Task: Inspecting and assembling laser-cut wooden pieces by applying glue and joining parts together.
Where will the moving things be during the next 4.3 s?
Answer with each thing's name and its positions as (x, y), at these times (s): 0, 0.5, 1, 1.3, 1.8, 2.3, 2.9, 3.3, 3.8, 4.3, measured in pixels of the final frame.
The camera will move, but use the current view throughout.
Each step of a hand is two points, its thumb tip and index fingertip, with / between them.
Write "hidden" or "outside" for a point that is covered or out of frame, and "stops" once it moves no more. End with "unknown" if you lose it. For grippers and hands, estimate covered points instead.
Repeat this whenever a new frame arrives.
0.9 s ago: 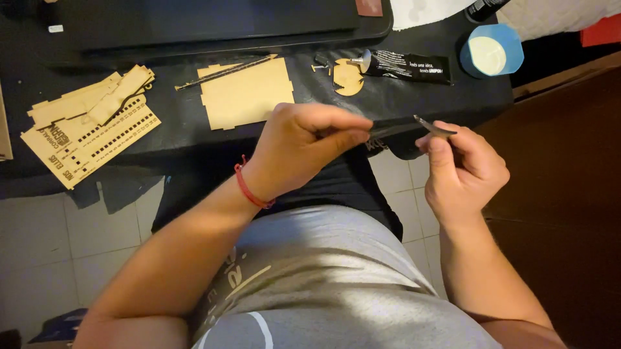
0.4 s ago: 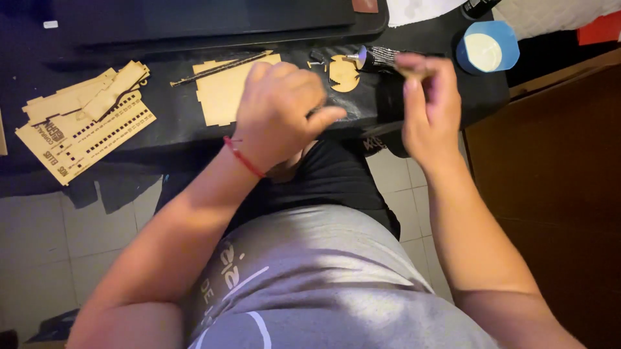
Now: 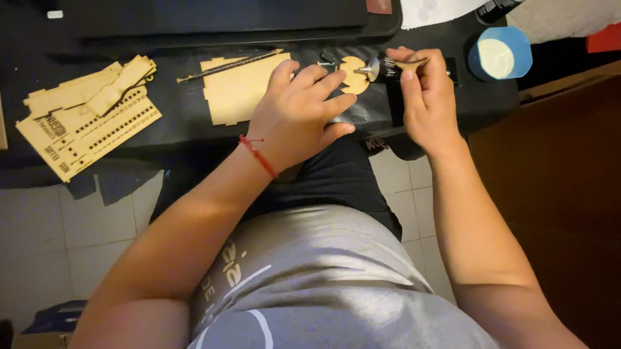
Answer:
small thin wooden piece: (409, 65) (404, 73) (405, 68) (404, 67) (411, 72) (408, 76) (413, 82) (375, 89) (366, 80) (370, 77)
left hand: (350, 130)/(348, 102) (349, 134)/(349, 94) (347, 133)/(343, 99) (348, 132)/(340, 100) (344, 115)/(326, 111) (341, 114)/(318, 118) (340, 114)/(325, 112) (336, 113)/(330, 119) (251, 72)/(251, 77) (243, 72)/(240, 84)
right hand: (408, 69)/(405, 68) (402, 79)/(400, 77) (403, 72)/(400, 69) (402, 71)/(403, 71) (413, 77)/(414, 72) (411, 79)/(407, 74) (413, 85)/(407, 82) (383, 96)/(382, 95) (373, 88)/(371, 89) (375, 84)/(376, 83)

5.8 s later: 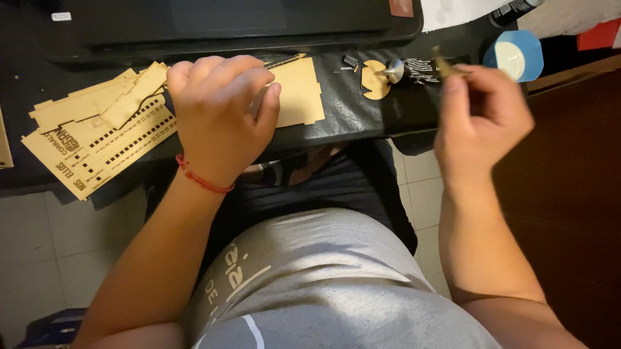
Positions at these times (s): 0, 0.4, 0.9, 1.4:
small thin wooden piece: (444, 67) (392, 87) (381, 85) (395, 79)
right hand: (457, 74)/(460, 73) (405, 91)/(404, 93) (389, 93)/(386, 91) (404, 79)/(414, 65)

